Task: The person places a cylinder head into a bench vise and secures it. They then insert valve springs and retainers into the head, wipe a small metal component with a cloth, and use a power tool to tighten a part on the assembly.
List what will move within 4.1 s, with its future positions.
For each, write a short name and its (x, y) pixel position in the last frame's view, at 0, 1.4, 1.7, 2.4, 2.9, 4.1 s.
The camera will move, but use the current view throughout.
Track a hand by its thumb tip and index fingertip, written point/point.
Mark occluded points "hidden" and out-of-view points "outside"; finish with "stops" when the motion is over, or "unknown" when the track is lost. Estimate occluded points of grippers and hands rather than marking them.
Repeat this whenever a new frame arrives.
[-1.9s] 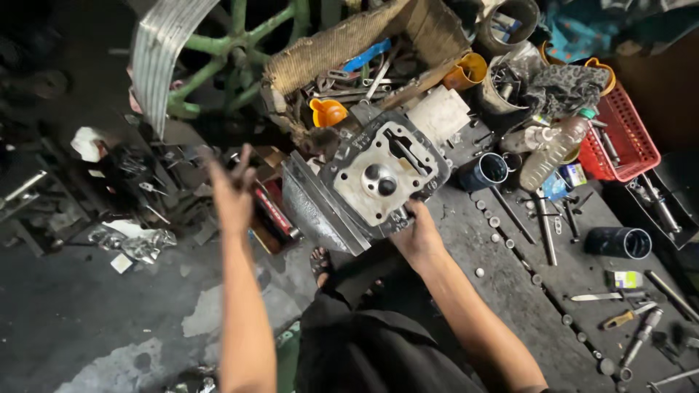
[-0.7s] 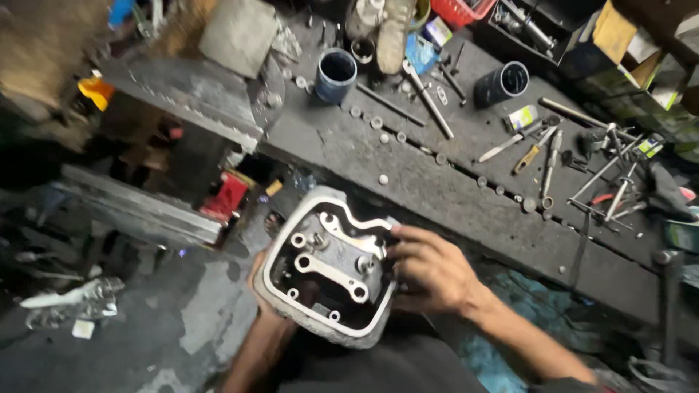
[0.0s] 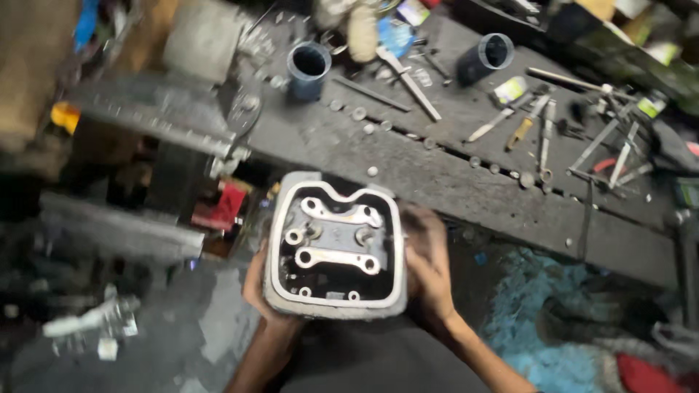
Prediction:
metal cylinder head: (335, 247) hidden hidden (456, 203) (464, 202) (458, 202)
right hand: (409, 254)/(408, 221) (662, 273)/(678, 267) (648, 271)/(652, 272) (656, 261)/(664, 270) (490, 194)/(490, 188) (477, 194)/(478, 182)

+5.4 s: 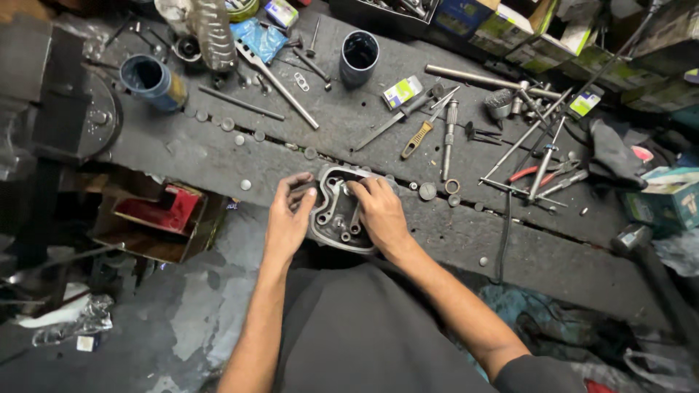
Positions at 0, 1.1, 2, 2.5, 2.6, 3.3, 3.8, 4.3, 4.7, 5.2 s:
left hand: (313, 192)/(307, 176) (349, 194)/(347, 164) (351, 196)/(349, 171) (349, 200)/(349, 172) (349, 199)/(350, 172) (351, 194)/(349, 172) (350, 195)/(349, 173) (351, 194)/(350, 171) (352, 196)/(346, 169) (351, 202)/(329, 167)
right hand: (362, 205)/(350, 182) (359, 202)/(360, 190) (359, 202)/(362, 190) (357, 206)/(360, 192) (358, 206)/(360, 192) (359, 202)/(359, 190) (360, 204)/(358, 189) (360, 203)/(359, 189) (364, 197)/(381, 177) (360, 205)/(381, 180)

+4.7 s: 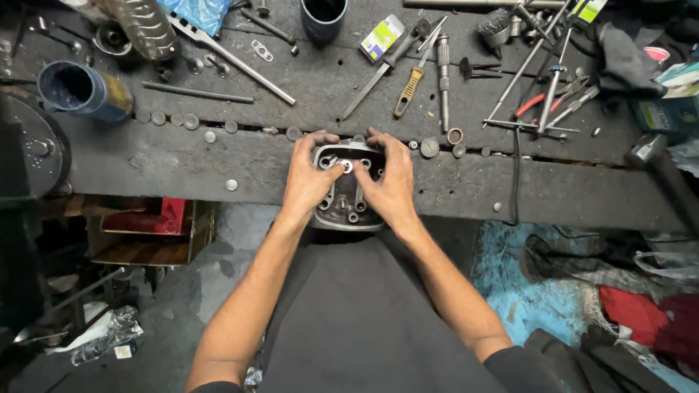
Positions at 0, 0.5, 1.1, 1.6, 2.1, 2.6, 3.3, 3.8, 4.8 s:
left hand: (343, 166)/(331, 138) (344, 173)/(311, 138) (346, 183)/(329, 154) (349, 185)/(331, 159) (348, 193)/(328, 167) (349, 193)/(327, 165) (346, 191)/(331, 170) (347, 190)/(320, 156) (346, 169)/(324, 139)
right hand: (358, 165)/(371, 140) (354, 175)/(371, 142) (358, 189)/(378, 158) (357, 191)/(376, 157) (359, 198)/(373, 163) (360, 196)/(374, 165) (360, 194)/(374, 164) (358, 192)/(376, 151) (350, 170)/(370, 132)

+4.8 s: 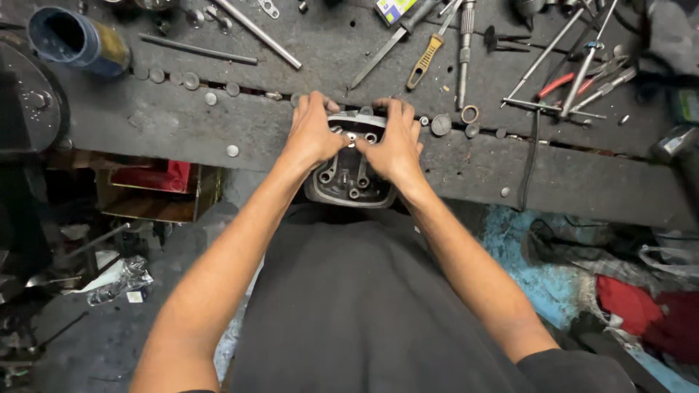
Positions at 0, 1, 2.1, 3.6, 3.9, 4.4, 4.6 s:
metal cylinder head: (351, 159) (353, 151) (346, 151) (349, 157) (351, 160) (362, 167) (364, 167)
yellow-handled file: (431, 49) (431, 49) (431, 49) (431, 49) (431, 49) (432, 45) (446, 41)
left hand: (351, 140)/(330, 107) (351, 131)/(333, 95) (342, 128)/(327, 95) (344, 134)/(342, 100) (345, 134)/(339, 88) (326, 178)/(318, 156) (324, 168)/(326, 156)
right hand: (355, 143)/(379, 103) (363, 135)/(377, 97) (368, 130)/(377, 105) (372, 139)/(392, 120) (374, 141)/(398, 125) (411, 54)/(440, 40) (432, 56)/(460, 37)

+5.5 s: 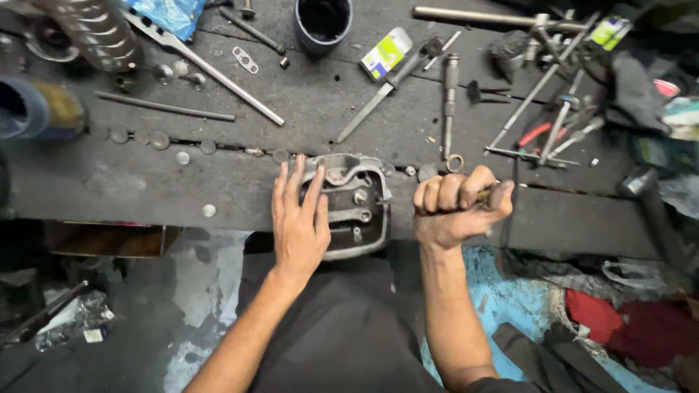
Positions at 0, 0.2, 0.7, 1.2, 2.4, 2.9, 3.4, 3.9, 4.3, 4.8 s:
metal cylinder head: (344, 207) (341, 209) (344, 211) (343, 211) (344, 211) (343, 213) (342, 214) (342, 215) (340, 210) (334, 224)
yellow-handled file: (448, 199) (419, 192) (435, 199) (411, 195) (425, 204) (427, 206) (421, 198) (421, 194) (422, 192) (418, 171)
left hand: (324, 198)/(321, 168) (322, 205)/(323, 175) (321, 214)/(324, 182) (322, 214)/(325, 183) (322, 215)/(325, 184) (320, 214)/(323, 186) (320, 216)/(322, 188) (318, 217)/(322, 189) (319, 205)/(321, 178) (403, 177)/(402, 169)
right hand: (518, 191)/(469, 205) (493, 184)/(448, 205) (528, 204)/(467, 217) (512, 196)/(455, 210) (511, 208)/(458, 222) (503, 204)/(454, 222) (500, 190)/(453, 211) (501, 187)/(451, 208) (486, 180)/(441, 197) (452, 155)/(409, 138)

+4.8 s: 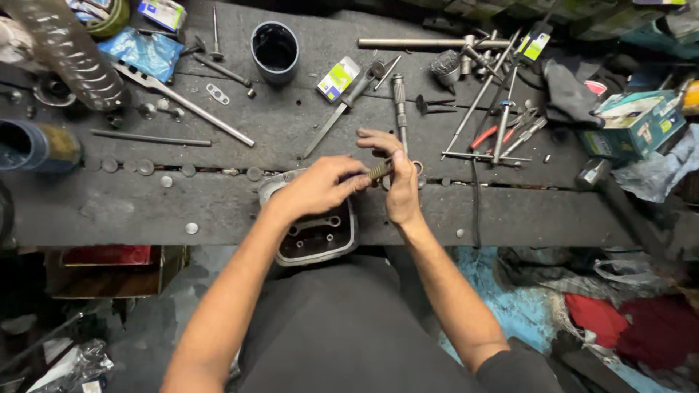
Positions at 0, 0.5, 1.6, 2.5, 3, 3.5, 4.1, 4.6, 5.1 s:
yellow-handled file: (375, 174) (371, 167) (332, 171) (346, 183) (320, 160) (334, 176) (334, 176) (346, 175) (331, 175)
left hand: (366, 182)/(365, 176) (361, 178)/(365, 170) (332, 182)/(335, 179) (338, 199)/(342, 184) (323, 182)/(328, 175) (331, 189)/(336, 178) (333, 189)/(336, 179) (337, 191)/(343, 182) (327, 182)/(329, 163)
right hand: (397, 155)/(363, 146) (623, 39)/outside (403, 147)/(393, 151) (474, 61)/(456, 48) (389, 123)/(376, 113) (337, 166)/(328, 156) (334, 153)/(325, 135) (346, 31)/(339, 38) (345, 165)/(343, 151)

